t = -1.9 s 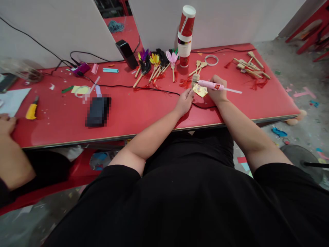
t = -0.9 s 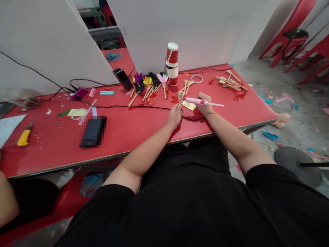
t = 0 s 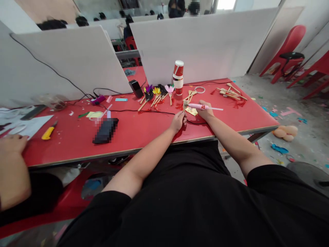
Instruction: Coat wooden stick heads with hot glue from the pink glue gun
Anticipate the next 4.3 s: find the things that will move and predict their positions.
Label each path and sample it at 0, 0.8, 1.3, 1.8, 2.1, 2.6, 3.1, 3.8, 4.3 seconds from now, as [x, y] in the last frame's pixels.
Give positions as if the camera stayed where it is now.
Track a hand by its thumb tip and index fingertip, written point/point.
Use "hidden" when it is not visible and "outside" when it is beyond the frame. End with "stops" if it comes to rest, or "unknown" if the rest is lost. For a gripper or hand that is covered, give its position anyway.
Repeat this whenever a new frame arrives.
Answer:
pink hot glue gun: [198, 106] [205, 102] [204, 99] [204, 102] [203, 102] [203, 102] [204, 102] [205, 100] [202, 103]
wooden paddle stick with red tassel: [184, 108] [175, 107] [162, 105] [155, 108] [157, 108] [159, 109] [155, 106] [178, 104] [183, 108]
left hand: [186, 110]/[185, 115] [177, 108]/[179, 106] [163, 109]/[163, 107] [157, 110]/[158, 109] [158, 110]/[160, 107] [159, 110]/[162, 107] [157, 107]/[157, 106] [181, 104]/[182, 109] [186, 108]/[184, 112]

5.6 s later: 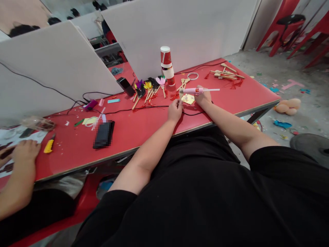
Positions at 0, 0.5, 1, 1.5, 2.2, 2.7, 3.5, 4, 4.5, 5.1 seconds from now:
pink hot glue gun: [195, 91] [195, 92] [196, 91] [196, 92] [203, 92] [206, 90] [204, 92] [201, 92] [193, 96] [195, 97]
wooden paddle stick with red tassel: [180, 99] [179, 97] [180, 98] [170, 96] [174, 98] stops
left hand: [182, 101]/[182, 105] [181, 100]/[181, 104] [182, 100]/[183, 104] [173, 97]/[175, 101] [174, 100]/[172, 104] [173, 96]/[174, 103] [171, 102]/[172, 105] [173, 103]/[174, 104] stops
right hand: [195, 94]/[197, 92] [194, 96]/[197, 94] [196, 98]/[197, 94] [196, 97]/[199, 95] [197, 97]/[202, 95] [199, 95]/[205, 94] [198, 96]/[204, 96] [194, 97]/[199, 96] [187, 100]/[193, 100] [187, 98]/[194, 99]

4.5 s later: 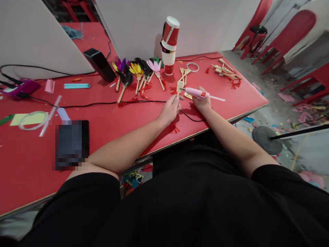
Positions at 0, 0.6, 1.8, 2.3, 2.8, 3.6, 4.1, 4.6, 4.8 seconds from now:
left hand: [179, 97]/[183, 101] [179, 98]/[183, 102] [177, 100]/[180, 107] [178, 100]/[181, 106] [179, 101]/[178, 108] [178, 102]/[179, 106] stops

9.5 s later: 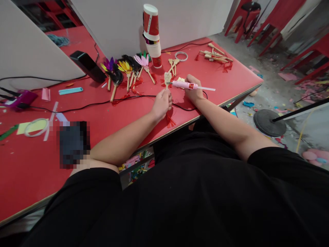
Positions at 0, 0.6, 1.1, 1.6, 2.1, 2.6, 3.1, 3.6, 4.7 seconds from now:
pink hot glue gun: [185, 85] [191, 78] [187, 81] [187, 82] [186, 83] [191, 68] [196, 70] [200, 78] [199, 89]
wooden paddle stick with red tassel: [167, 85] [163, 88] [166, 87] [168, 87] [166, 87] [165, 88] [170, 87] [180, 87] [181, 90]
left hand: [170, 89]/[168, 96] [166, 88]/[164, 94] [169, 89]/[167, 92] [171, 89]/[172, 94] [169, 89]/[169, 94] [170, 87]/[170, 95] [172, 83]/[175, 93] [182, 83]/[184, 96] [185, 89]/[184, 99]
right hand: [181, 83]/[186, 86] [186, 84]/[190, 81] [184, 86]/[190, 84] [181, 84]/[189, 84] [182, 85]/[189, 85] [184, 80]/[186, 77] [190, 79]/[191, 81] [195, 81]/[196, 91] [194, 92]/[195, 93]

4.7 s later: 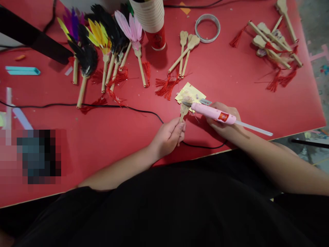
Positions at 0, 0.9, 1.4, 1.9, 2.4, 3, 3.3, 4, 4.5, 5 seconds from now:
pink hot glue gun: [212, 113] [216, 109] [219, 105] [220, 107] [216, 116] [216, 114] [217, 114] [214, 118] stops

